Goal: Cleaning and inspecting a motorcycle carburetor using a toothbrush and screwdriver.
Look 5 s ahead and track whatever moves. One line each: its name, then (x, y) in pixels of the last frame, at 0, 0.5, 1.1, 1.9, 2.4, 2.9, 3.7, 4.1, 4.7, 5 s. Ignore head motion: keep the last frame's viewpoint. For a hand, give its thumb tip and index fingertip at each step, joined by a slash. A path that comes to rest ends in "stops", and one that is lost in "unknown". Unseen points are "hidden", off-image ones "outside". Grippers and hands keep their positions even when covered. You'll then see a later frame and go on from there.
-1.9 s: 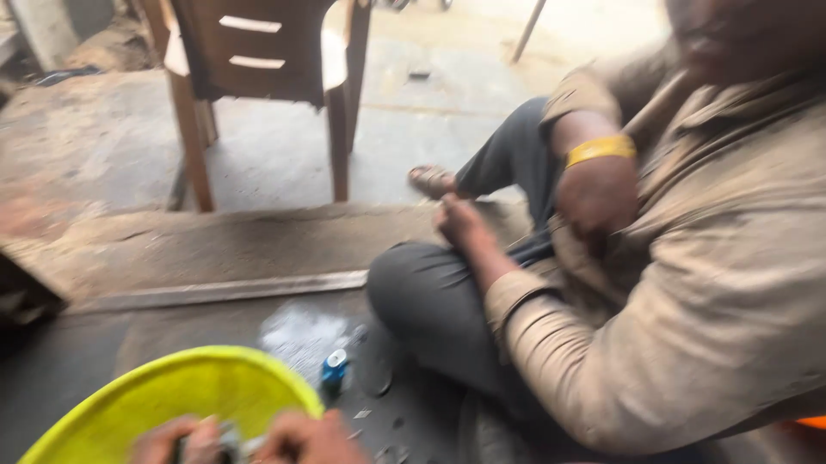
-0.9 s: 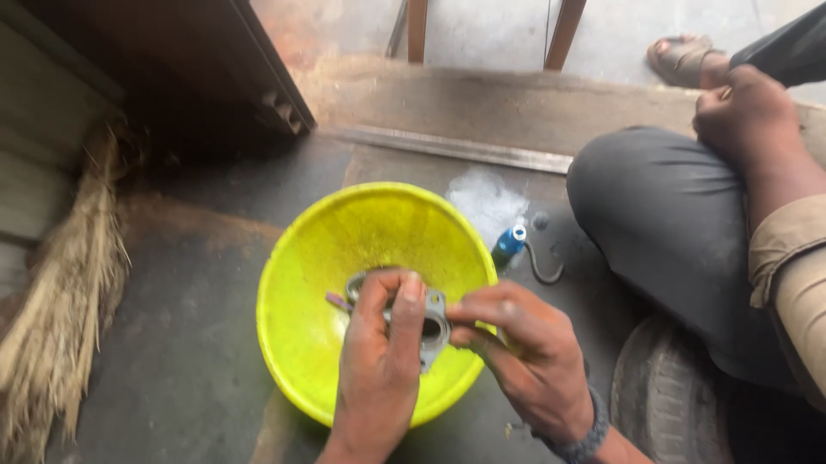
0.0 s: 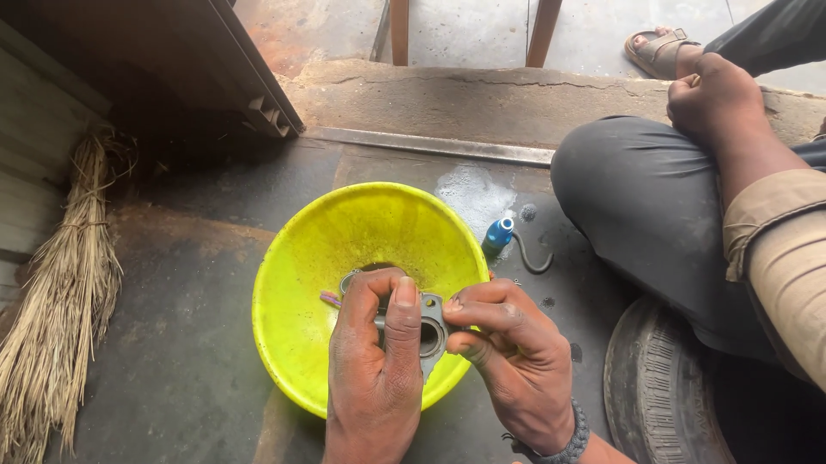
grey metal carburetor body: (427, 333) (427, 325) (459, 314) (555, 273) (560, 288) (567, 290) (540, 305) (573, 291) (571, 292) (579, 306)
left hand: (405, 292)/(415, 293) (403, 288)/(409, 288) (436, 272)/(448, 273) (512, 244)/(535, 241) (522, 259)/(539, 252) (528, 267)/(537, 255) (525, 271)/(531, 260) (528, 272)/(538, 262) (528, 273)/(539, 262) (536, 279)/(547, 271)
right hand: (453, 345)/(450, 317) (447, 351)/(451, 335) (468, 351)/(486, 314) (562, 300)/(571, 289) (534, 331)/(537, 314) (581, 319)/(583, 328) (593, 388)/(558, 353) (592, 327)/(597, 318) (594, 327)/(596, 322) (600, 318)/(610, 317)

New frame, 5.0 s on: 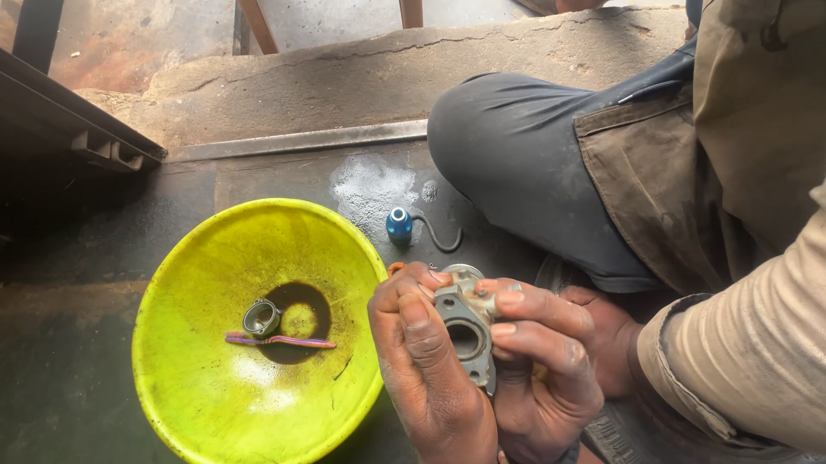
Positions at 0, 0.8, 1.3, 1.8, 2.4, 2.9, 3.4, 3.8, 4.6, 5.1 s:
grey metal carburetor body: (466, 329) (481, 353) (483, 352) (484, 355) (478, 345) (466, 346) (471, 337) (472, 336) (441, 310) (418, 304)
left hand: (409, 314)/(432, 291) (434, 335)/(456, 316) (428, 336)/(454, 318) (439, 334)/(456, 318) (425, 329)/(440, 312) (415, 330)/(433, 315) (424, 323)/(436, 313) (417, 320)/(438, 303) (381, 297)/(415, 277) (363, 286)/(401, 270)
right hand: (491, 337)/(500, 334) (523, 367)/(530, 364) (458, 385)/(473, 385) (410, 397)/(425, 400) (509, 372)/(518, 367) (529, 379)/(507, 362) (548, 337)/(502, 330) (545, 323)/(500, 320) (459, 364)/(441, 347) (443, 330)/(439, 324)

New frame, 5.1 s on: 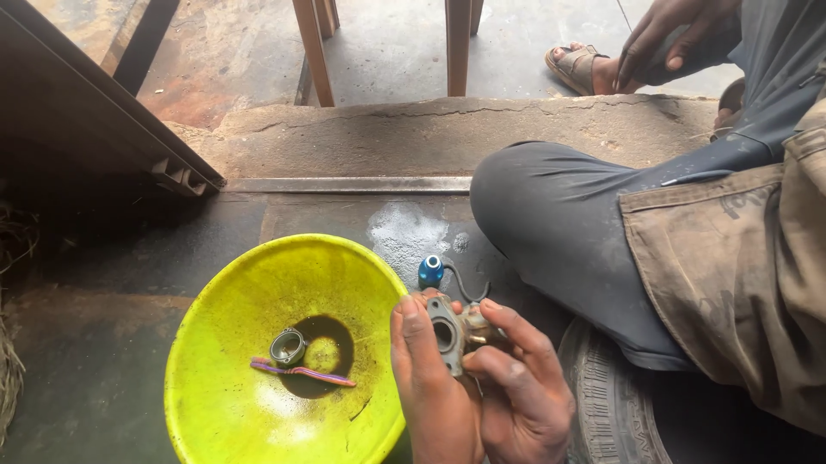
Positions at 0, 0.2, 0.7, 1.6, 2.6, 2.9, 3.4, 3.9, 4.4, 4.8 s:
grey metal carburetor body: (452, 333) (448, 331) (452, 332) (450, 325) (437, 319) (445, 316) (438, 322) (434, 329) (448, 316) (459, 309)
left hand: (404, 309)/(438, 300) (396, 305)/(431, 293) (404, 310)/(438, 296) (428, 320)/(425, 307) (410, 316)/(411, 296) (428, 326)/(423, 298) (443, 337)/(431, 312) (426, 335)/(418, 309) (418, 324)/(422, 296) (443, 319)/(438, 289)
right hand: (472, 359)/(470, 353) (464, 356)/(462, 346) (471, 354)/(471, 344) (477, 370)/(475, 352) (456, 375)/(462, 345) (471, 369)/(463, 347) (467, 374)/(456, 369) (454, 370)/(452, 372) (461, 383)/(465, 380) (469, 361)/(484, 344)

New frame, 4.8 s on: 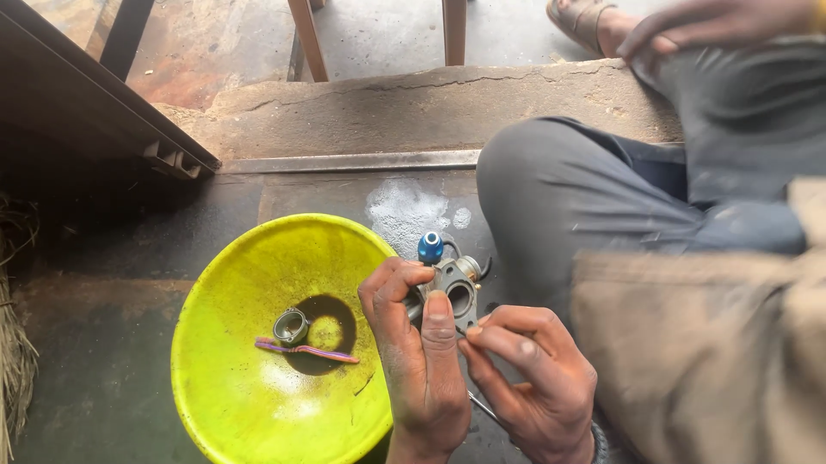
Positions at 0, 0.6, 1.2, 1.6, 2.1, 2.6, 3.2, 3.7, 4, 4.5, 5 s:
grey metal carburetor body: (452, 294) (453, 291) (429, 308) (458, 299) (458, 314) (401, 317) (255, 390) (280, 378) (288, 356) (301, 347) (312, 340)
pink and purple toothbrush: (306, 349) (306, 349) (306, 349) (306, 349) (306, 349) (306, 349) (306, 349) (339, 368) (336, 365) (284, 374) (311, 364)
left hand: (433, 305)/(428, 273) (451, 303)/(431, 273) (379, 320)/(389, 280) (391, 313)/(423, 257) (406, 243)/(410, 248) (384, 322)/(426, 306) (215, 378)/(264, 371) (244, 365)/(274, 356) (251, 351)/(298, 342) (268, 342)/(308, 338) (277, 345)/(305, 337)
right hand: (465, 347)/(479, 329) (465, 326)/(480, 323) (505, 320)/(498, 310) (457, 376)/(466, 287) (511, 320)/(442, 319) (453, 324)/(408, 353) (441, 353)/(437, 328) (372, 356)/(371, 343) (390, 364)/(387, 357) (368, 376)/(347, 355) (392, 369)/(360, 353)

